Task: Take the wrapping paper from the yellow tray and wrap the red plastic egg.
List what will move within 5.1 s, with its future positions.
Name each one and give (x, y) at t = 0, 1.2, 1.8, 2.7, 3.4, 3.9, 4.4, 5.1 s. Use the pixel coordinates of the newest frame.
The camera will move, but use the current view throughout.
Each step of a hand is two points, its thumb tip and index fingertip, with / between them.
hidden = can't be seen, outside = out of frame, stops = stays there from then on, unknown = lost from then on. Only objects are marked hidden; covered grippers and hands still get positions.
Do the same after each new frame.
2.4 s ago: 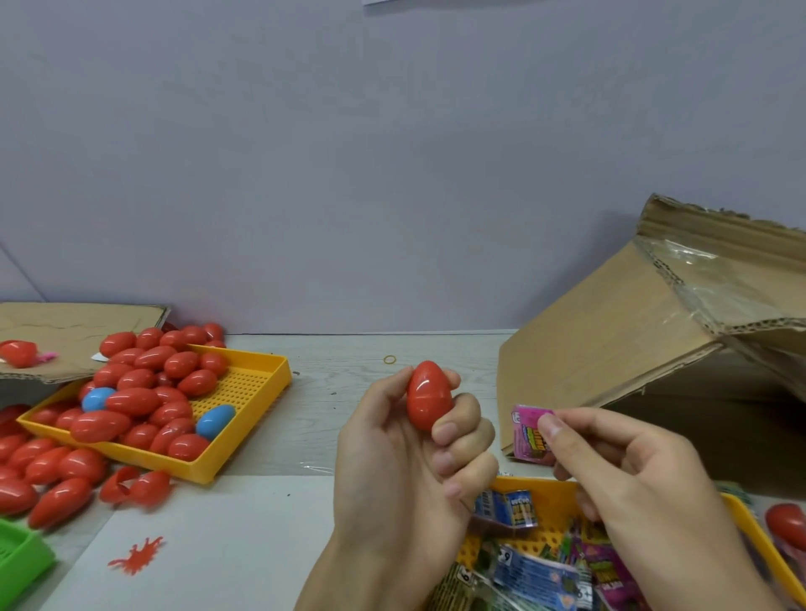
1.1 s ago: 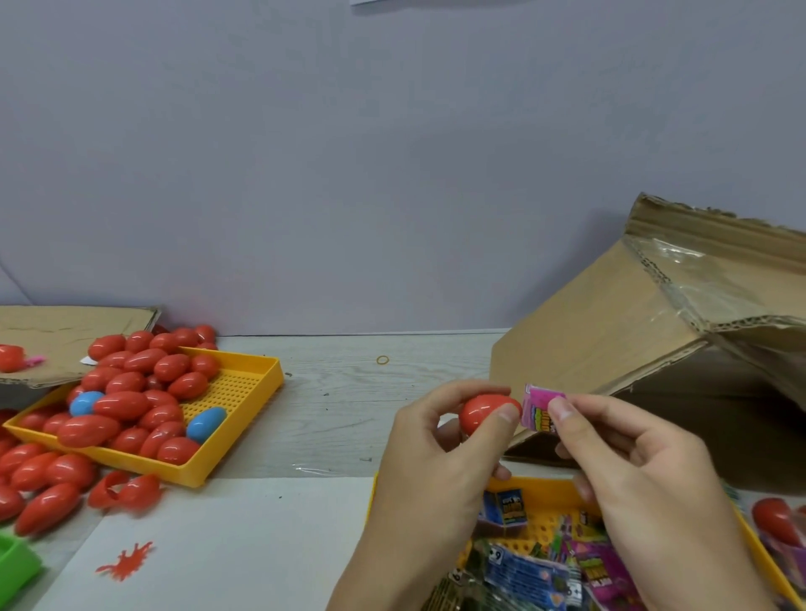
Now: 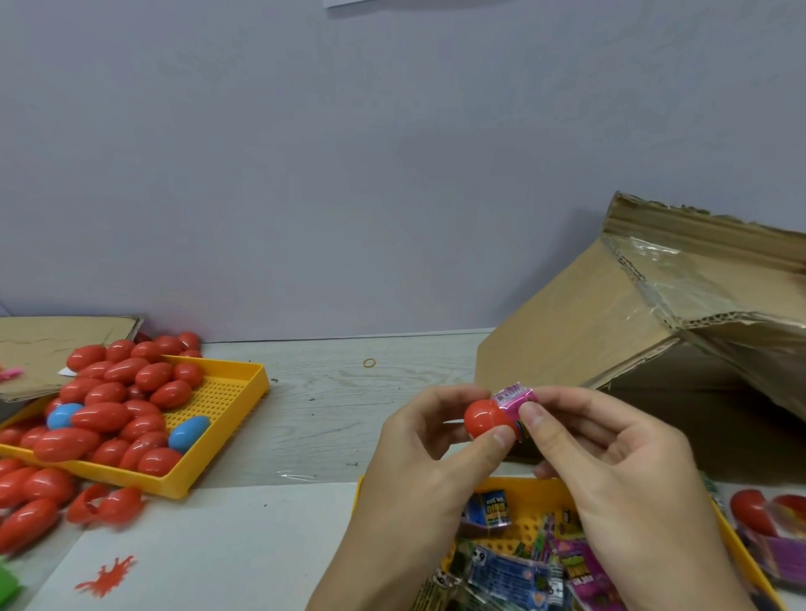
red plastic egg: (489, 420) (502, 432) (500, 436) (499, 435) (476, 414) (491, 418) (486, 412) (501, 420)
pink printed wrapper sleeve: (514, 402) (524, 416) (524, 418) (520, 417) (498, 400) (506, 406) (500, 396) (504, 411)
left hand: (522, 437)/(501, 398) (549, 446)/(526, 419) (545, 440)/(541, 428) (545, 441)/(541, 429) (505, 411)/(497, 390) (521, 416)/(518, 405) (524, 405)/(529, 396) (494, 391)/(538, 399)
right hand: (523, 413)/(519, 401) (526, 412)/(546, 375) (526, 417)/(537, 387) (533, 426)/(533, 366) (511, 435)/(517, 385) (477, 476)/(491, 373) (479, 470)/(495, 370) (475, 469)/(486, 385)

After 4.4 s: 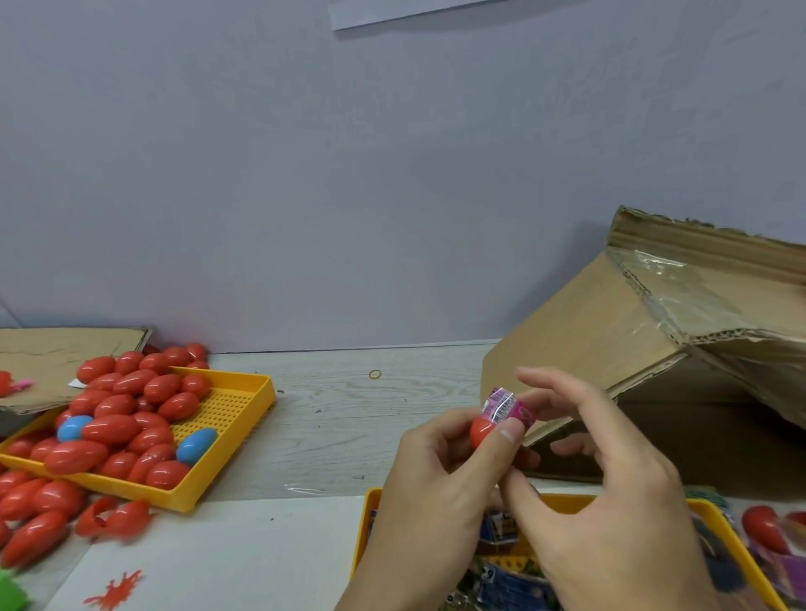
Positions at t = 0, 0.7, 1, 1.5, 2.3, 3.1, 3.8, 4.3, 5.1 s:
red plastic egg: (494, 427) (509, 435) (500, 431) (497, 435) (499, 442) (498, 426) (522, 418) (516, 423) (514, 426)
pink printed wrapper sleeve: (508, 411) (511, 426) (510, 424) (501, 426) (505, 431) (498, 417) (522, 414) (514, 420) (514, 427)
left hand: (531, 421)/(536, 411) (501, 407)/(545, 414) (521, 411)/(548, 403) (531, 435)/(538, 410) (533, 454)/(538, 422) (540, 426)/(542, 406) (558, 432)/(529, 395) (510, 415)/(524, 412) (506, 406)/(550, 453)
right hand: (486, 486)/(503, 386) (483, 485)/(494, 401) (477, 483)/(499, 395) (485, 492)/(492, 388) (488, 518)/(494, 433) (475, 471)/(489, 403) (496, 476)/(525, 412) (494, 460)/(505, 389) (487, 469)/(498, 393)

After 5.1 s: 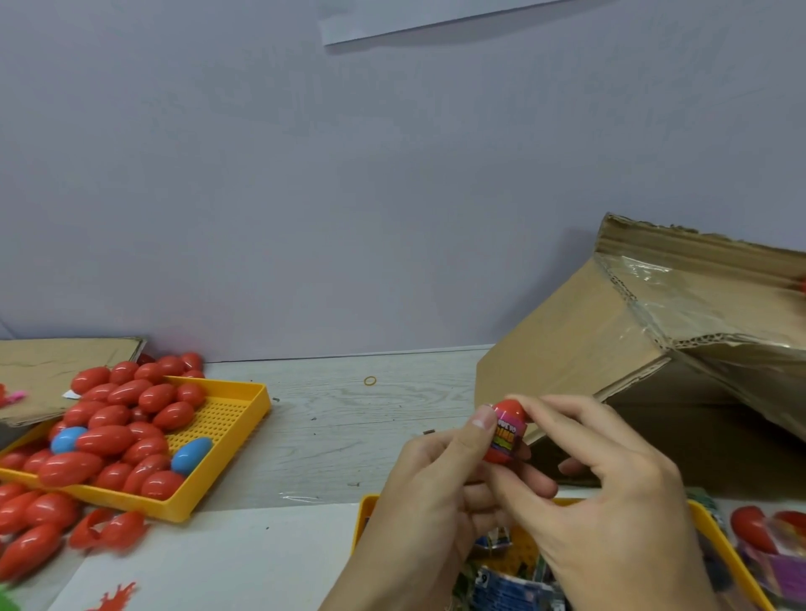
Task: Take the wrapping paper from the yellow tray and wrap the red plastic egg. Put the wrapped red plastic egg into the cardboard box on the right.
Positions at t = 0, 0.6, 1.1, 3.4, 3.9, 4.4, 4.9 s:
red plastic egg: (505, 431) (494, 438) (510, 428) outside hidden hidden hidden
pink printed wrapper sleeve: (505, 432) (492, 437) (494, 421) outside hidden hidden hidden
left hand: (496, 412)/(539, 458) (479, 408)/(541, 459) (520, 410)/(519, 421) (491, 347)/(513, 341) (150, 377)/(157, 373) unknown
right hand: (479, 474)/(489, 399) (465, 501)/(472, 415) (482, 473)/(483, 406) (420, 404)/(412, 378) (472, 479)/(458, 458) unknown

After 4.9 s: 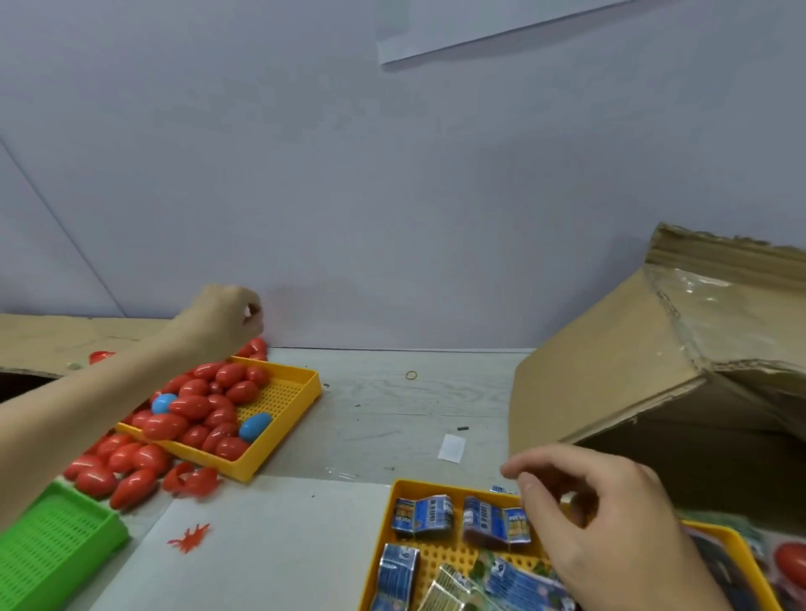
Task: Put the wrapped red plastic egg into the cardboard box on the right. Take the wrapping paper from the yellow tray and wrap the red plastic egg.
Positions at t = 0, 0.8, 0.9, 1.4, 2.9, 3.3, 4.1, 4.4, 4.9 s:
red plastic egg: hidden (430, 450) (433, 448) (438, 431) (453, 453) (437, 443) (464, 457) stops
blue printed wrapper sleeve: (524, 588) (524, 588) (501, 580) (501, 506) (520, 453) (498, 435) (524, 450) stops
left hand: (252, 317)/(253, 325) (412, 448)/(440, 413) (414, 455)/(440, 417) (435, 410)/(458, 396) (514, 445)/(521, 447) (491, 421)/(501, 422) (532, 449)/(530, 430) (527, 440)/(531, 427) (520, 437)/(527, 430)
right hand: (506, 494)/(498, 508) (496, 566)/(479, 566) (494, 558)/(474, 564) (516, 500)/(483, 470) (534, 440)/(538, 412) (540, 431)/(526, 424) (536, 424)/(523, 427) (533, 433)/(526, 414) (543, 427)/(530, 425)

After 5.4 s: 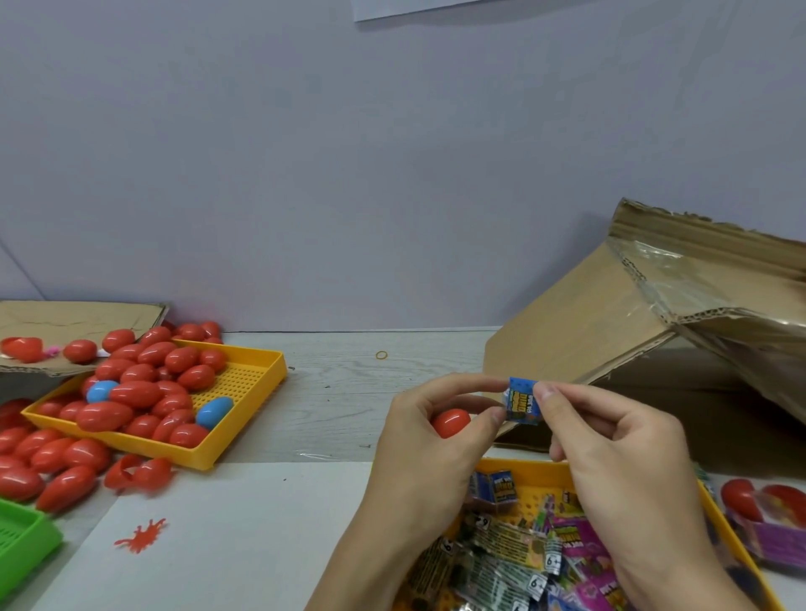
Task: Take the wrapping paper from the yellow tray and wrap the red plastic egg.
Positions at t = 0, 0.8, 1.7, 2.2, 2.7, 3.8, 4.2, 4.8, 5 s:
red plastic egg: (451, 422) (429, 406) (439, 373) (428, 365) (452, 374) (477, 404) (484, 397) (509, 403) (508, 401)
blue printed wrapper sleeve: (523, 399) (522, 405) (520, 405) (521, 405) (522, 402) (505, 392) (505, 390) (535, 402) (534, 402)
left hand: (505, 401)/(520, 385) (473, 369)/(489, 394) (478, 374)/(430, 336) (426, 361)/(464, 343) (463, 378)/(456, 361) (516, 410)/(488, 383) (511, 411)/(496, 375) (530, 418)/(531, 387) (531, 417)/(513, 382)
right hand: (539, 380)/(531, 384) (522, 390)/(521, 393) (520, 392)/(520, 397) (521, 392)/(520, 398) (527, 391)/(527, 393) (513, 398)/(510, 390) (519, 391)/(514, 387) (545, 377)/(533, 363) (548, 376)/(536, 359)

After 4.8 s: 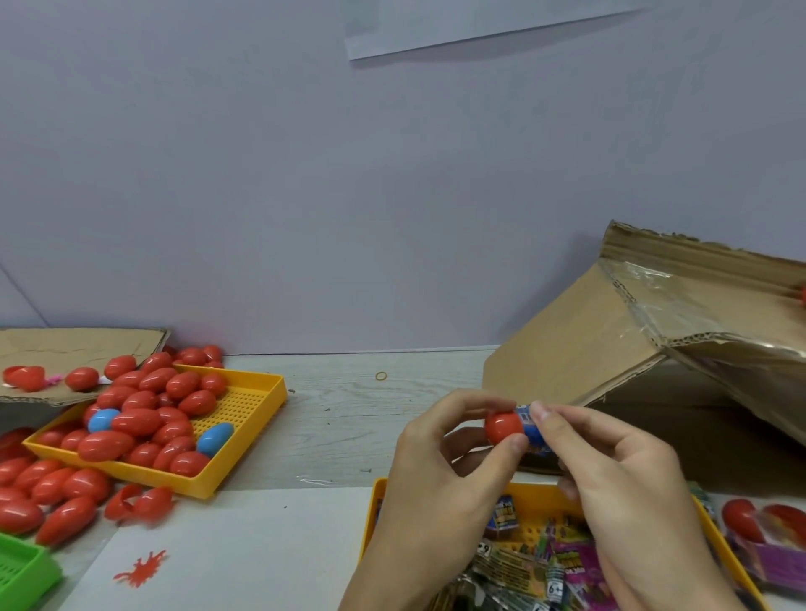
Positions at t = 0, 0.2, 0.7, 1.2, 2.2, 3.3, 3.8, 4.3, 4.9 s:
blue printed wrapper sleeve: (531, 427) (530, 427) (528, 426) (520, 425) (499, 419) (499, 418) (494, 420) (496, 422) (500, 424)
left hand: (527, 443)/(527, 412) (528, 442)/(509, 406) (534, 443)/(508, 416) (528, 437)/(519, 403) (504, 410)/(503, 405) (484, 395)/(526, 407) (473, 397)/(524, 412) (478, 393)/(522, 425) (495, 398)/(527, 398)
right hand: (540, 403)/(528, 388) (543, 402)/(531, 384) (543, 407)/(530, 389) (521, 409)/(521, 420) (476, 465)/(480, 401) (475, 464)/(480, 395) (471, 464)/(479, 393) (473, 463)/(483, 387) (469, 460)/(486, 382)

